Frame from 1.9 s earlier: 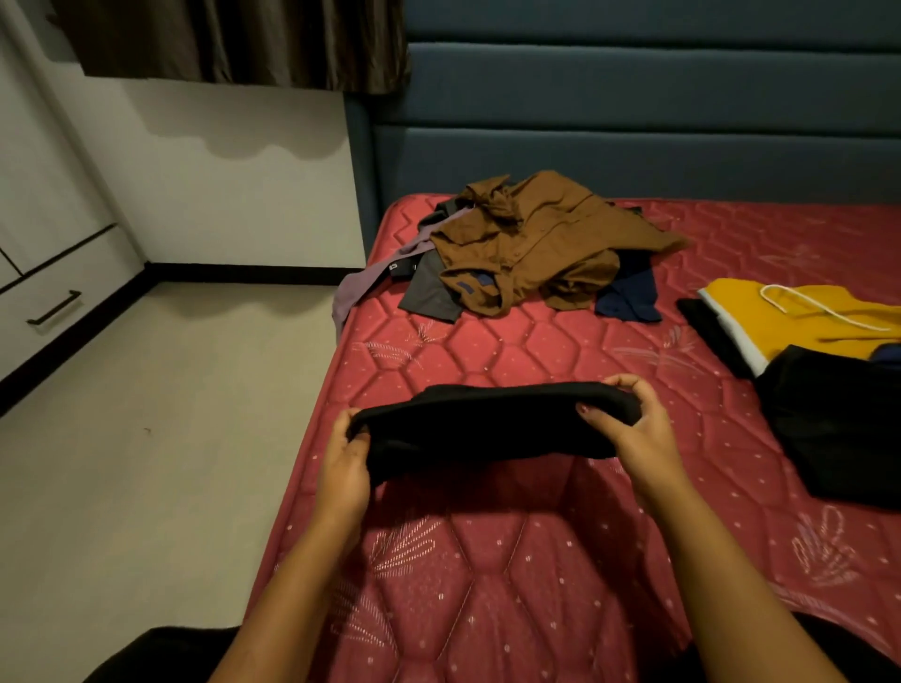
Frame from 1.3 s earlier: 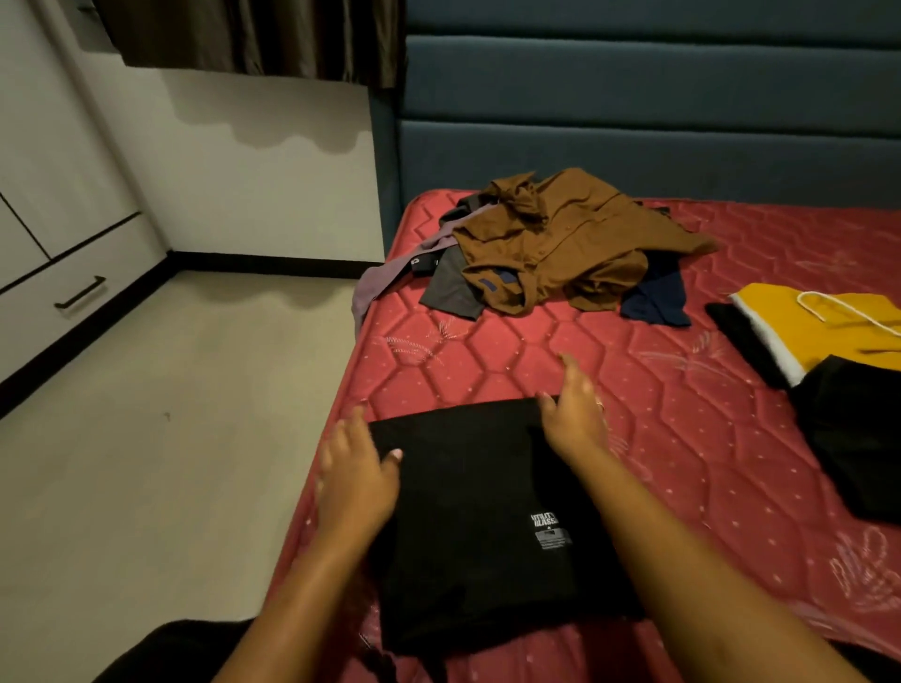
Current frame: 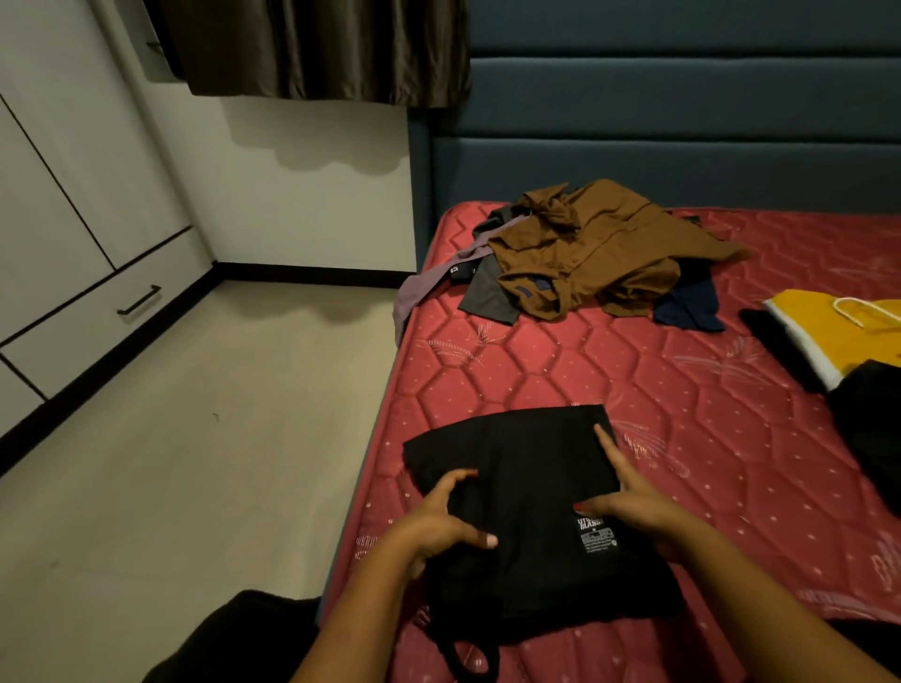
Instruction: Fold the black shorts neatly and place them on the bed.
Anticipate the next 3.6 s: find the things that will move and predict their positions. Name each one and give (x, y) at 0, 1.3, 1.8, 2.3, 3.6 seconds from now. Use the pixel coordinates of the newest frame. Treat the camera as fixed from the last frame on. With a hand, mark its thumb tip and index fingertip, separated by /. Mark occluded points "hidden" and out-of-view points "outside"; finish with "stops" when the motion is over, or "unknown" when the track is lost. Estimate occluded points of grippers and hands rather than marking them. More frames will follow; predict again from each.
black shorts: (535, 518) outside outside stops
left hand: (494, 546)/(484, 478) outside/(888, 404) outside/(894, 437) (841, 449)/(794, 395) (478, 359)/(456, 335)
right hand: (580, 518)/(582, 432) outside outside outside (553, 325)/(549, 321)

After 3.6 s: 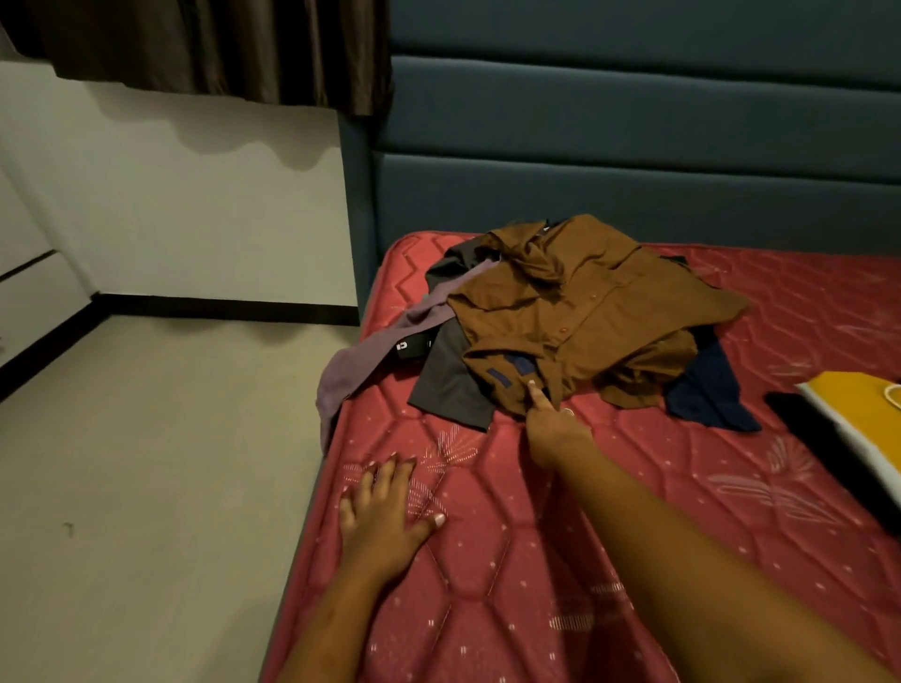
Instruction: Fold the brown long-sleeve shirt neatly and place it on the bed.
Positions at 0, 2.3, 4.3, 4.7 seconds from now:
brown long-sleeve shirt: (584, 307) (620, 477) hidden (571, 441)
right hand: (543, 431)/(535, 417) outside/(752, 589) unknown

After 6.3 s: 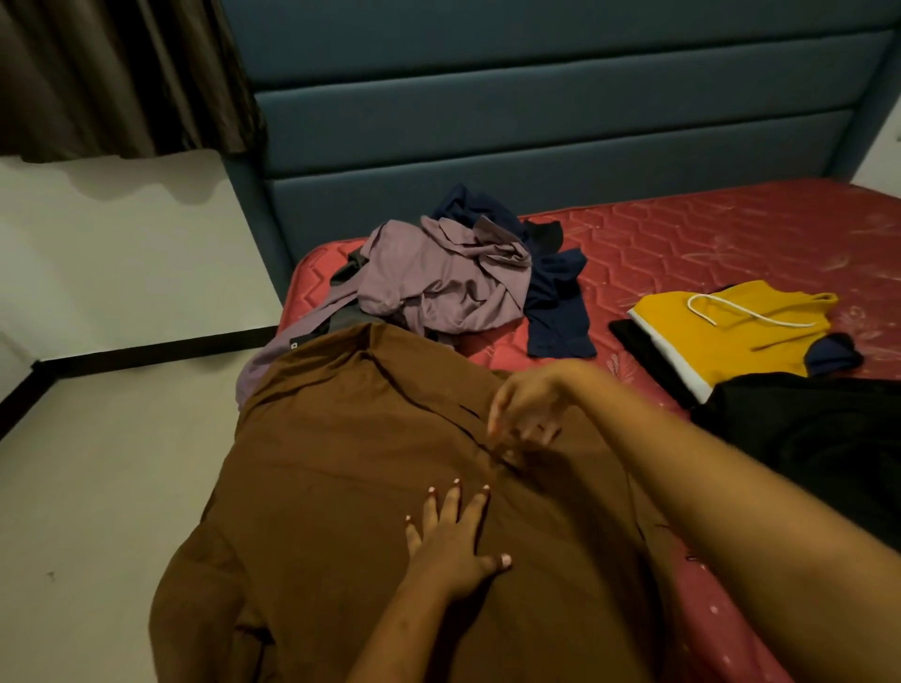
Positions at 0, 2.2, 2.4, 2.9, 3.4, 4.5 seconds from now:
brown long-sleeve shirt: (415, 500) outside outside outside (416, 593) (397, 556)
left hand: (507, 555)/(483, 483) outside outside outside (79, 587)/(50, 530) (115, 643)/(120, 639)
right hand: (509, 444)/(501, 451) outside outside outside (381, 630)/(295, 607) (258, 595)/(268, 516)

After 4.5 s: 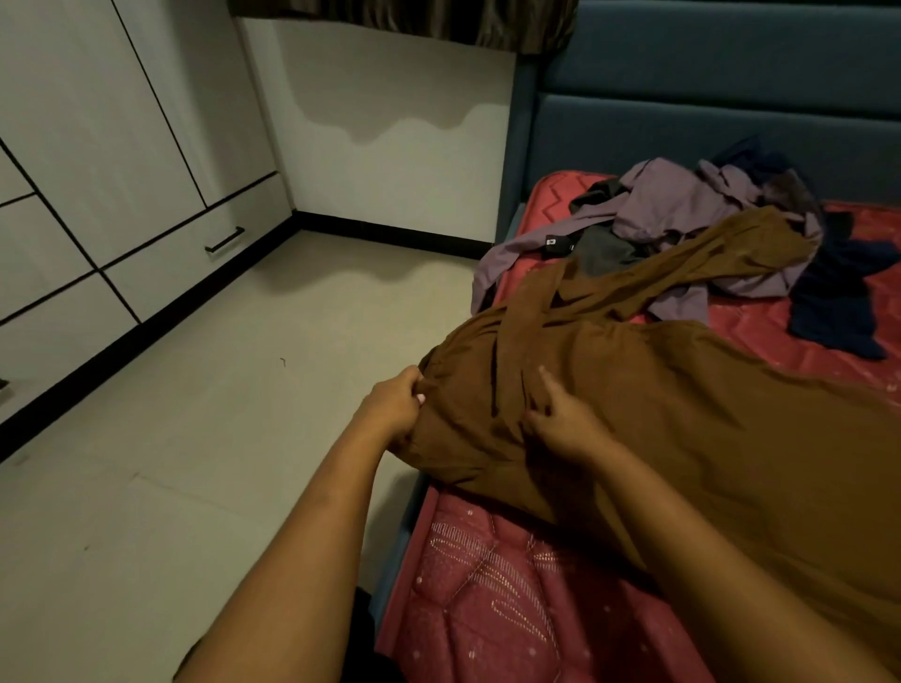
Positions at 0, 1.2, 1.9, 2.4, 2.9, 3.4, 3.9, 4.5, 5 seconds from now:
brown long-sleeve shirt: (662, 430) (688, 429) (714, 448) (716, 444) (718, 436) (717, 444) (704, 440) (701, 452) (712, 463)
left hand: (421, 392)/(420, 392) (645, 569)/(639, 497) (799, 543)/(778, 492) (825, 585)/(823, 552) (858, 474)/(890, 462) outside (815, 607)/(834, 581) (652, 546)/(644, 515) (751, 599)/(739, 565)
right hand: (523, 409)/(540, 356) (797, 574)/(767, 508) outside outside outside outside outside outside outside

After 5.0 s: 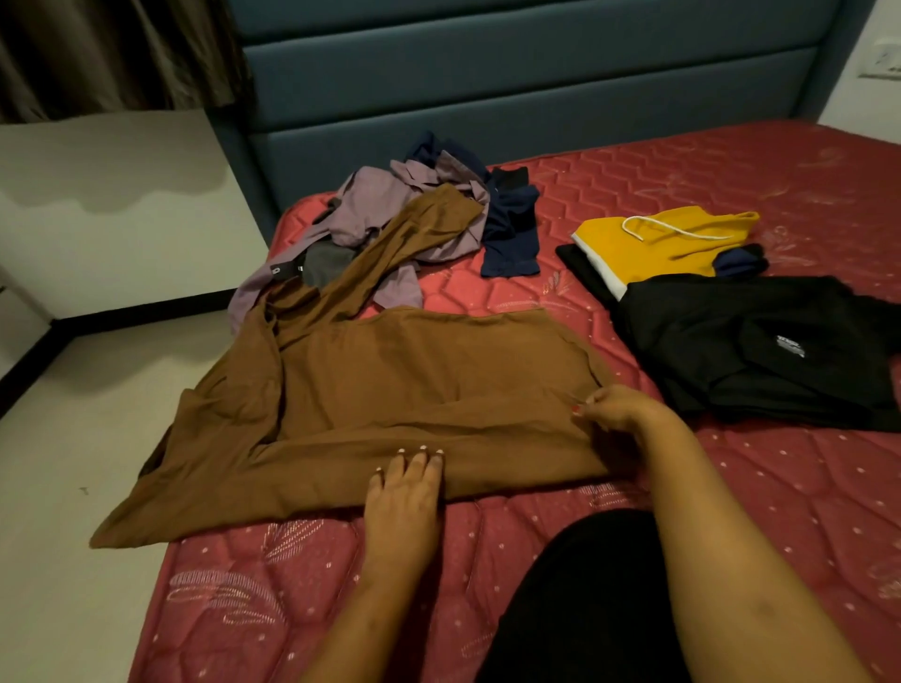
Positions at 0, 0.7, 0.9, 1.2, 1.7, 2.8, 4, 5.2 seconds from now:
brown long-sleeve shirt: (387, 408) (390, 414) (392, 415) (392, 411) (391, 414) (393, 412) (335, 412) (388, 417)
left hand: (423, 497)/(434, 474) (489, 541)/(500, 512) (509, 512)/(512, 494) (547, 492)/(539, 457) (550, 522)/(552, 504) (411, 507)/(413, 454) (225, 521)/(229, 504) (548, 494)/(505, 427)
right hand: (576, 419)/(595, 431) (575, 443)/(585, 445) (571, 432)/(583, 443) (587, 453)/(589, 449) (594, 460)/(597, 457) (427, 430)/(421, 373) (280, 441)/(269, 414) (515, 479)/(493, 437)

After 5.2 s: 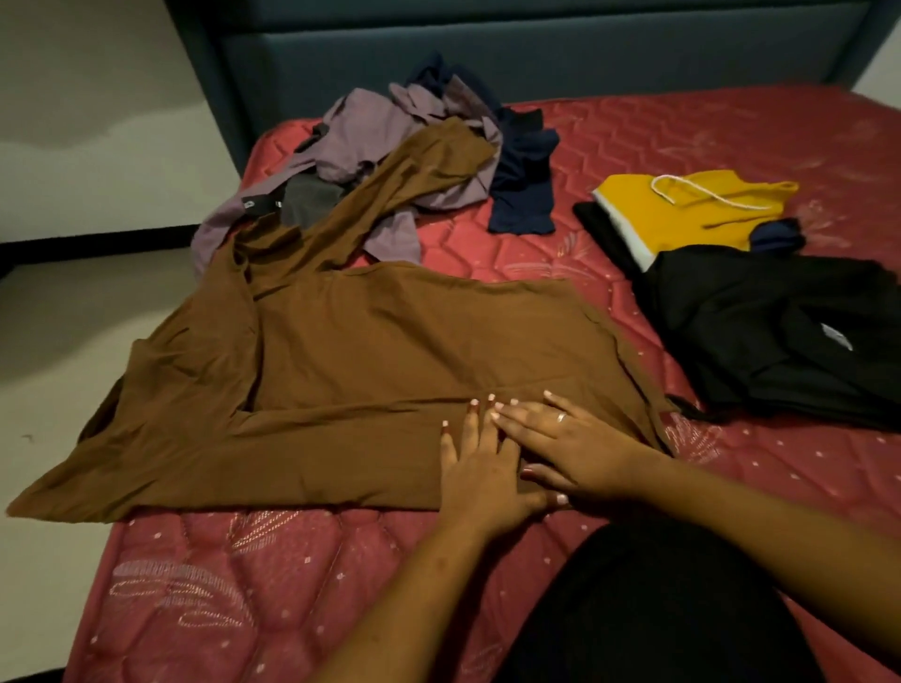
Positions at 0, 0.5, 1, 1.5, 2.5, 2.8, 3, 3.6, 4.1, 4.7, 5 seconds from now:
brown long-sleeve shirt: (380, 387) (380, 387) (380, 387) (380, 387) (331, 388) (375, 379) (377, 388) stops
left hand: (565, 489)/(516, 408) (552, 516)/(523, 441) (533, 524)/(524, 456) (240, 559)/(217, 479) (62, 493)/(60, 464) (71, 491)/(62, 468) (142, 492)/(105, 460) (458, 479)/(429, 466) (591, 486)/(544, 443) (586, 497)/(562, 443) (591, 492)/(564, 439)
right hand: (526, 468)/(501, 418) (617, 443)/(622, 421) (734, 438)/(731, 416) (284, 481)/(273, 431) (115, 518)/(115, 467) (285, 475)/(308, 416) (381, 447)/(421, 398) (586, 448)/(562, 401) (630, 471)/(613, 423) (668, 436)/(685, 419) (665, 503)/(671, 448)

